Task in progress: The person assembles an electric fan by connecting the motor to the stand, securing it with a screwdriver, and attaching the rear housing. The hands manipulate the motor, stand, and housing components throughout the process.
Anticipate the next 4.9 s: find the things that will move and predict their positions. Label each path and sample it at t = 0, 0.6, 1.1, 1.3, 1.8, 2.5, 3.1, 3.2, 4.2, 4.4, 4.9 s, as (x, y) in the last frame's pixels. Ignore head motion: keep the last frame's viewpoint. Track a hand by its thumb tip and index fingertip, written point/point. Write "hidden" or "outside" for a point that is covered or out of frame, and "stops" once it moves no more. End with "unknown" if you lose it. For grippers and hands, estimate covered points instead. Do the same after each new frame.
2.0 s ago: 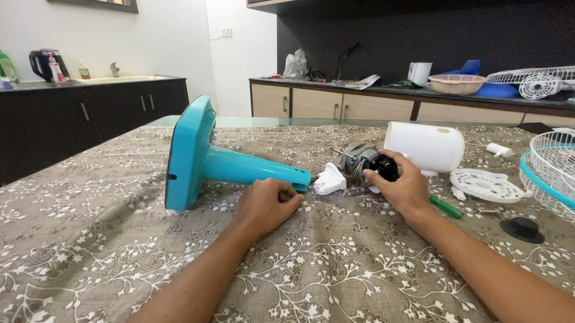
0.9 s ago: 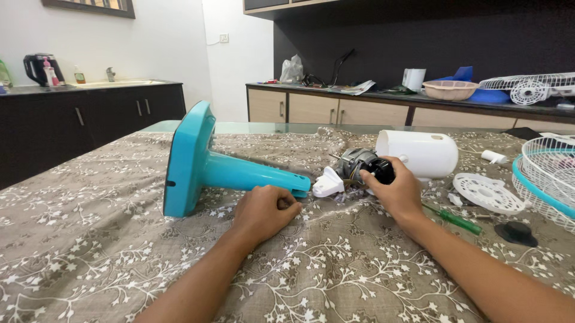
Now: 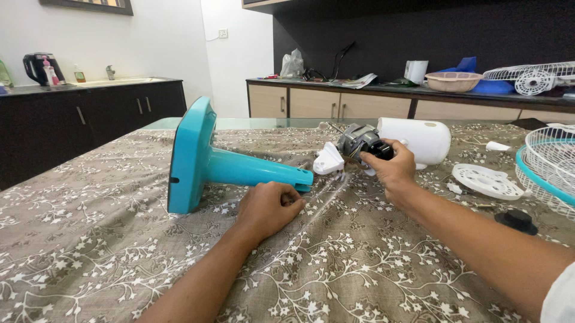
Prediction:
teal fan stand with base: (217, 163) (217, 163) (217, 163) (217, 163) (216, 164) (217, 163) (201, 162) (201, 162) (213, 163) (221, 163) (234, 166)
fan motor with white neck bracket: (364, 144) (369, 167) (368, 172) (368, 173) (368, 173) (368, 173) (376, 174) (384, 172) (387, 164) (389, 164) (384, 168)
left hand: (304, 206)/(296, 200) (302, 206)/(296, 200) (301, 204)/(294, 200) (299, 199)/(291, 196) (283, 172)/(280, 197) (263, 159)/(268, 174) (260, 153)/(259, 164) (262, 154)/(262, 162) (274, 158)/(273, 165) (281, 160)/(282, 164) (296, 168)/(295, 167)
right hand: (362, 156)/(377, 144) (370, 176)/(381, 165) (366, 186)/(381, 171) (364, 185)/(380, 172) (366, 177)/(378, 176) (359, 191)/(384, 169) (367, 189)/(384, 179) (375, 181)/(388, 177) (376, 176)/(396, 170) (379, 174)/(399, 170) (379, 176)/(398, 175)

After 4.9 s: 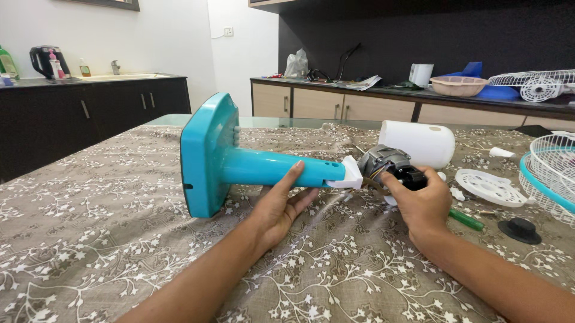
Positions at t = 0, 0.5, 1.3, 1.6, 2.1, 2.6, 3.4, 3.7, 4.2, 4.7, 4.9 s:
teal fan stand with base: (239, 162) (242, 162) (238, 161) (236, 160) (236, 159) (235, 160) (228, 161) (220, 162) stops
fan motor with white neck bracket: (390, 168) (386, 173) (380, 176) (379, 175) (380, 175) (379, 175) (385, 161) (389, 151) stops
left hand: (302, 166)/(300, 165) (307, 174)/(295, 167) (340, 185)/(330, 179) (332, 182)/(318, 173) (331, 179)/(315, 172) (331, 180)/(316, 173) (333, 173)/(319, 165) (332, 170)/(328, 164) (327, 171)/(328, 161) (326, 179)/(329, 169) (325, 178)/(327, 168)
right hand: (384, 175)/(404, 175) (378, 180)/(397, 183) (363, 196)/(403, 172) (362, 195)/(400, 173) (363, 193)/(399, 174) (363, 195)/(400, 175) (366, 183)/(404, 157) stops

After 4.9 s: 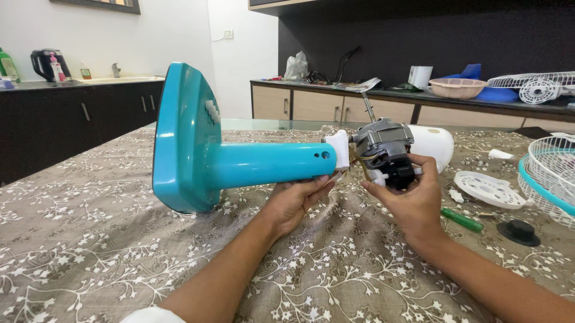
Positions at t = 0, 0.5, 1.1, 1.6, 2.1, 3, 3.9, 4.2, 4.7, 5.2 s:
teal fan stand with base: (218, 158) (217, 155) (217, 157) (218, 157) (220, 157) (229, 158) stops
fan motor with white neck bracket: (385, 151) (386, 150) (384, 152) (385, 151) (385, 152) (378, 166) (373, 178) stops
left hand: (324, 178)/(327, 168) (324, 176)/(328, 167) (323, 178)/(325, 168) (324, 179)/(327, 170) (324, 179)/(325, 170) (322, 180)/(325, 177) (320, 183)/(321, 177) (320, 182)/(320, 179) (323, 181)/(321, 177) (324, 180)/(315, 175)
right hand: (367, 184)/(401, 158) (369, 184)/(401, 157) (367, 183)/(400, 157) (367, 183)/(399, 157) (368, 184)/(400, 157) (363, 192)/(390, 171) (423, 164)/(436, 168) (446, 199)/(451, 192) (449, 201)/(448, 192) (449, 193)/(448, 182)

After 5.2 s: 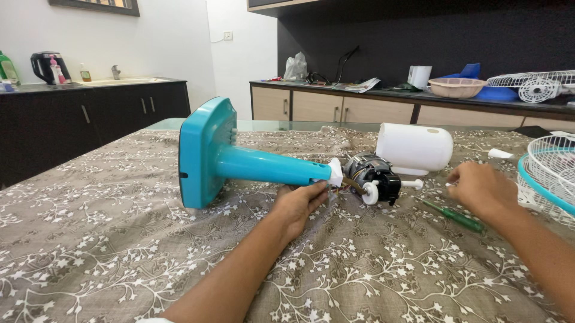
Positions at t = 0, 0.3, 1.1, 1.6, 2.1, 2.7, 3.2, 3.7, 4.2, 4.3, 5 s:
white wing screw: hidden (438, 161) (323, 149) (317, 154) stops
right hand: (450, 194)/(448, 183) (442, 166)/(438, 154) (326, 148)/(318, 143) (321, 152)/(312, 149) (321, 157)/(308, 144) (320, 153)/(334, 158) (320, 150)/(311, 147) (315, 149)/(317, 149) (321, 164)/(308, 156) (318, 165)/(311, 156) (320, 157)/(312, 145)

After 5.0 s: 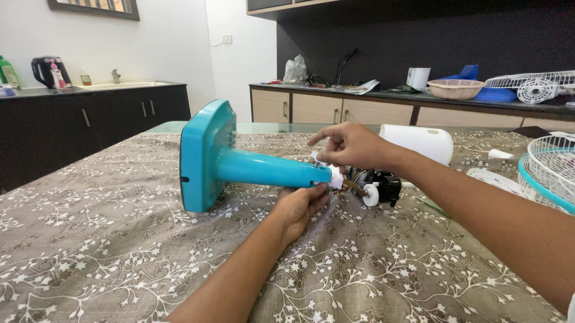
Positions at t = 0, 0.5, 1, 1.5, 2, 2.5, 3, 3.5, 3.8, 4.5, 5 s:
right hand: (321, 159)/(312, 146) (319, 157)/(317, 152) (314, 152)/(329, 159) (316, 149)/(331, 165) (322, 167)/(310, 154) (311, 152)/(307, 151) (317, 162)/(308, 146) (323, 153)/(307, 146) (322, 166)/(310, 149) (325, 164)/(301, 140) (314, 169)/(304, 143)

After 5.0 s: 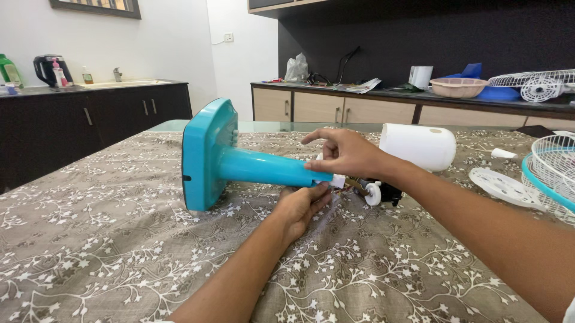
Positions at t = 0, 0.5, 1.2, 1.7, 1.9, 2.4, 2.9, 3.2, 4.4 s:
right hand: (315, 169)/(306, 142) (322, 158)/(311, 139) (319, 159)/(311, 137) (327, 163)/(305, 138) (321, 166)/(307, 138) (321, 152)/(307, 141) (316, 159)/(309, 148) (327, 160)/(307, 137) (319, 163)/(307, 148)

